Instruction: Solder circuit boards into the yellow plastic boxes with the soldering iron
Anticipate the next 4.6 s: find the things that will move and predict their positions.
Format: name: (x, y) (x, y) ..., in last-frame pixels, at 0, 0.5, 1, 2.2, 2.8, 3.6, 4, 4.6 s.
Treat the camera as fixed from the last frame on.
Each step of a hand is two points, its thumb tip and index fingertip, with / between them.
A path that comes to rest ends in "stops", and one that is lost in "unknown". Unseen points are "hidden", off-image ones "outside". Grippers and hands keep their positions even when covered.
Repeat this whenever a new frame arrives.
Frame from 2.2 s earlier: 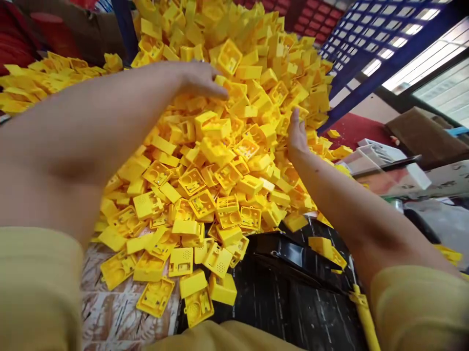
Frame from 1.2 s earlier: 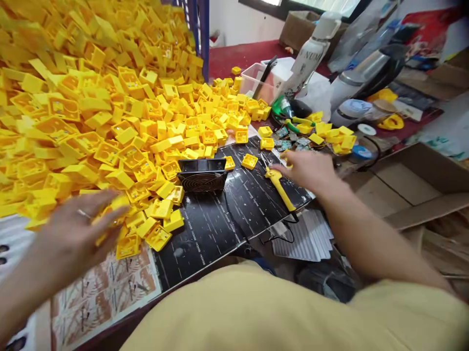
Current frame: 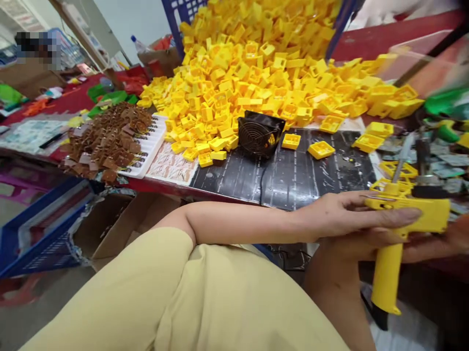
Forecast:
yellow soldering iron: (403, 214) hidden hidden (263, 165) (247, 175) (265, 180) (271, 177) (282, 174)
yellow plastic box: hidden (222, 156) (221, 172) (227, 168) (217, 174) hidden hidden (239, 181)
yellow plastic box: hidden hidden hidden (203, 167) (203, 172) (227, 177) stops
yellow plastic box: hidden hidden hidden hidden hidden (193, 168) (201, 174) (201, 174)
left hand: (430, 213)/(420, 213) (218, 165)/(220, 152) (208, 177)/(216, 176) (204, 175)/(208, 159) (201, 163)/(204, 165) (192, 172)/(195, 162) (162, 155)/(156, 143) (138, 155)/(142, 152)

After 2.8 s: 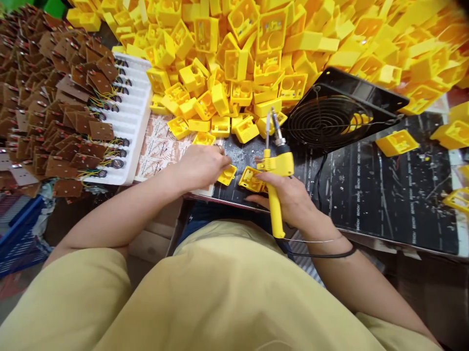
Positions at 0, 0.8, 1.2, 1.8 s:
yellow soldering iron: (277, 168) (296, 175) (307, 175) (325, 175)
yellow plastic box: (252, 179) hidden hidden (285, 189)
yellow plastic box: (227, 175) (269, 185) (265, 184) (265, 184)
yellow plastic box: hidden (206, 165) (223, 175) (223, 175)
left hand: (223, 159)/(222, 160) (206, 171)/(206, 153) (151, 146)/(133, 121) (106, 150)/(111, 140)
right hand: (253, 195)/(258, 177) (268, 189)/(269, 181) unknown

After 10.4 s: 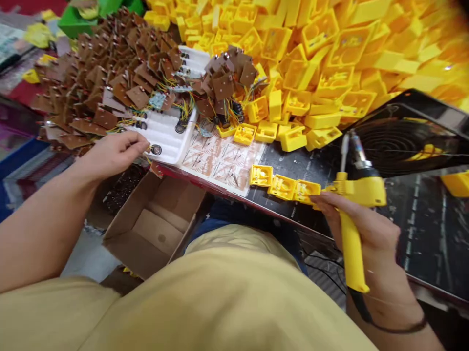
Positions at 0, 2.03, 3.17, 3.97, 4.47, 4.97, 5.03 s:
yellow soldering iron: (357, 193) (411, 211) (337, 205) (323, 200) (369, 195) (397, 190) (385, 186)
left hand: (148, 142)/(143, 152) (262, 170)/(260, 174) (261, 169)/(258, 176) (263, 169)/(259, 174) (263, 168)/(257, 175) (262, 145)/(248, 149) (260, 153)/(245, 157)
right hand: (318, 201)/(318, 193) outside/(439, 196) (351, 229)/(347, 229) (321, 212)/(340, 222) (341, 224)/(404, 192) (342, 219)/(367, 188) (329, 210)/(335, 194)

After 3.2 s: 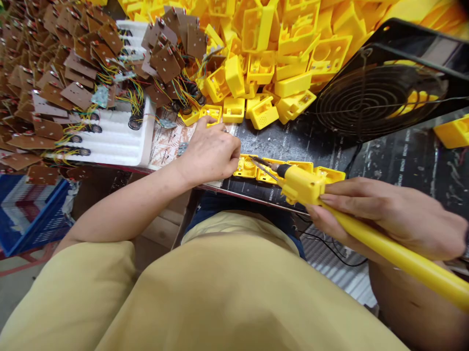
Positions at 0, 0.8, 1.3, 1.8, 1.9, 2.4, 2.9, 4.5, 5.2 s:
yellow soldering iron: (304, 185) (286, 183) (334, 170) (360, 162) (350, 158) (279, 137) (310, 195) hidden (279, 142)
yellow plastic box: (270, 172) (270, 172) (270, 172) (270, 172) (270, 172) (270, 172) (270, 172) (270, 172) (257, 168)
yellow plastic box: (245, 167) (245, 167) (245, 167) (245, 167) (245, 167) (244, 162) (244, 163) (230, 163) (230, 163)
small green circuit board: hidden hidden hidden (220, 174) (220, 174) (221, 173) (216, 180) (206, 174) (206, 174)
small green circuit board: (182, 149) (182, 149) (182, 149) (182, 149) (182, 149) (182, 149) (182, 149) (182, 149) (192, 151)
left hand: (232, 156)/(231, 163) (233, 155)/(231, 162) (233, 154)/(229, 163) (221, 131)/(212, 137) (223, 140)/(212, 146) (230, 156)/(226, 163) (224, 163)/(225, 167) (176, 132)/(178, 135) (197, 151)/(203, 150)
right hand: (316, 211)/(317, 210) (285, 197)/(303, 206) (309, 205)/(367, 162) (308, 201)/(328, 164) (296, 192)/(298, 175) (247, 172)/(251, 160) (306, 214)/(321, 184) unknown

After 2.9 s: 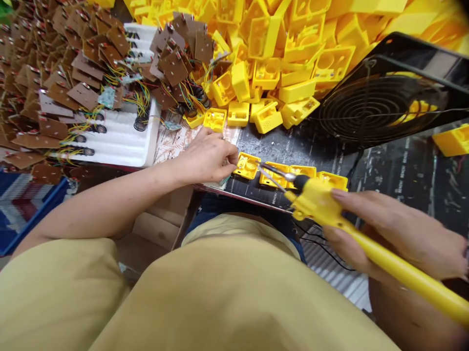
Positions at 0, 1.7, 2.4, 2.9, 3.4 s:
yellow soldering iron: (315, 200) hidden (284, 146) (338, 161) hidden
yellow plastic box: (274, 175) (274, 175) (259, 172) (252, 167) (252, 167)
yellow plastic box: (247, 166) (236, 166) (236, 166) (228, 161) (237, 165)
small green circuit board: (220, 182) (212, 176) stops
left hand: (228, 165)/(228, 170) (182, 134)/(183, 137) (201, 153)/(206, 152) (226, 153)/(228, 157) (238, 157)/(238, 158)

